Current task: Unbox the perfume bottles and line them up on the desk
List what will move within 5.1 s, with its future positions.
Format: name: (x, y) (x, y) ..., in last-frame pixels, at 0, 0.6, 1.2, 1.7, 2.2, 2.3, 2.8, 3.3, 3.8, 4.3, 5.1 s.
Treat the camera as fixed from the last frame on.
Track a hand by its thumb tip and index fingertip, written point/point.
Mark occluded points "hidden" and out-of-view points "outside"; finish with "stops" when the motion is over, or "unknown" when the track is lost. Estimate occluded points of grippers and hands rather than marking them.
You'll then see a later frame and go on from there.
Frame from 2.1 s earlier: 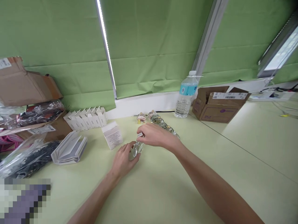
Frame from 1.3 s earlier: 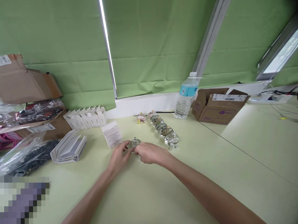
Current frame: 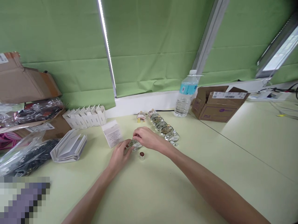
small silver nozzle collar: hidden hidden hidden hidden (136, 137) (136, 136) (136, 135) (135, 133) (135, 132) (147, 149) (145, 151)
right hand: (134, 137)/(135, 141) (137, 139)/(136, 141) (135, 137)/(135, 140) (135, 137)/(135, 140) (134, 138)/(135, 139) (134, 139)/(137, 139) (133, 139)/(137, 145) (135, 140)/(139, 146) (137, 132)/(138, 140) (150, 149)/(153, 154) (148, 153)/(151, 156)

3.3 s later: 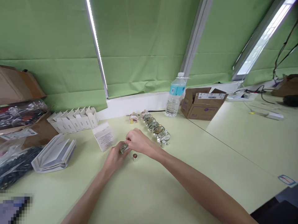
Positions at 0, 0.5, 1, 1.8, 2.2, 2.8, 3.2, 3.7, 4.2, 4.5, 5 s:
round glass perfume bottle: (123, 148) (127, 146) (127, 146) (126, 146) (126, 147) (134, 122) stops
shiny silver perfume cap: (135, 157) (135, 157) (135, 157) (135, 157) (135, 157) (135, 157) (135, 157) (134, 153) (134, 128) (133, 127) (131, 127)
small silver nozzle collar: (128, 135) (128, 133) (140, 149) (139, 152) stops
left hand: (129, 149)/(128, 149) (130, 149)/(128, 149) (129, 150)/(129, 145) (129, 151)/(129, 146) (128, 151)/(128, 142) (125, 147)/(124, 143) stops
right hand: (128, 142)/(132, 147) (130, 134)/(131, 141) (143, 150)/(146, 155) (142, 154)/(144, 156) (131, 148)/(128, 142) (137, 125)/(136, 122) (139, 125)/(139, 124) (136, 159)/(134, 155) (136, 129)/(135, 130) (138, 129)/(136, 130) (133, 131)/(132, 126)

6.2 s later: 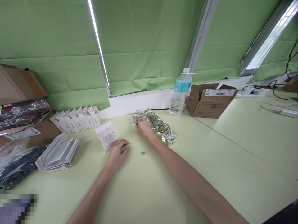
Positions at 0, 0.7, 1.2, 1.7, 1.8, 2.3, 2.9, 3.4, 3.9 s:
small silver nozzle collar: (143, 153) (141, 135) (141, 126) (141, 127) (140, 127) hidden hidden hidden hidden
small white perfume box: (107, 136) (107, 136) (107, 136) (107, 136) (107, 136) (107, 136) (119, 138) (122, 137) (121, 138)
white cardboard box insert: hidden hidden hidden hidden hidden hidden (116, 131) (119, 128) (124, 120)
left hand: (128, 147)/(130, 146) (129, 147)/(130, 146) (129, 147)/(130, 146) (128, 148)/(130, 146) (129, 147)/(130, 146) (112, 140)/(101, 133) (122, 145)/(120, 137) (121, 144)/(121, 138) (121, 143)/(116, 136)
right hand: (139, 125)/(137, 122) (146, 155)/(146, 153) (144, 127)/(141, 126) (143, 125)/(142, 124) (141, 124)/(141, 124) (130, 126)/(130, 126) (124, 132)/(121, 127) (126, 128)/(128, 131) (135, 110)/(135, 112)

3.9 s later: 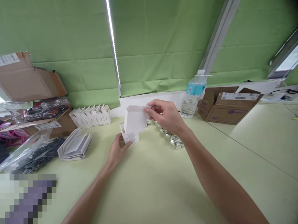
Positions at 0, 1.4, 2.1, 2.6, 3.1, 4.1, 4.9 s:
white cardboard box insert: (136, 119) (123, 124) (127, 123) (123, 122) (93, 113) (84, 134) (87, 138)
left hand: (130, 141)/(126, 134) (105, 121)/(102, 114) (123, 132)/(116, 116) (125, 132)/(117, 119) (93, 124)/(84, 119) (82, 142)/(82, 143) (80, 142)/(79, 144)
right hand: (147, 110)/(147, 112) (138, 121)/(138, 120) (142, 119)/(138, 116) (144, 116)/(140, 114) (128, 128)/(126, 117) (119, 170)/(117, 173) (118, 168)/(118, 171)

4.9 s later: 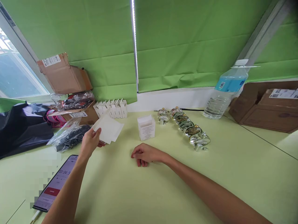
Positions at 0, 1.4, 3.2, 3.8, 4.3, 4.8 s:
white cardboard box insert: (108, 128) (118, 124) (98, 124) (98, 129) (100, 130) (101, 132)
left hand: (103, 131)/(101, 132) (95, 132)/(96, 132) (94, 137)/(90, 129) (90, 131)/(89, 129) (90, 133)/(91, 123) (91, 135)/(95, 123)
right hand: (134, 158)/(133, 161) (119, 130)/(119, 128) (102, 129)/(105, 126) (106, 132)/(108, 127) (106, 134)/(110, 124) (106, 137)/(107, 127)

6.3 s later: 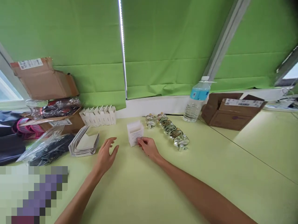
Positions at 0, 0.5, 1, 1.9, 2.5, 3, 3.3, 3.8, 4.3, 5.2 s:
small white perfume box: (136, 134) (134, 129) (116, 116) stops
left hand: (117, 146)/(117, 139) (136, 136)/(132, 136) (122, 121)/(116, 123) (124, 122)/(117, 127) (122, 125)/(121, 132) (129, 135)/(127, 143) (136, 137)/(135, 146) stops

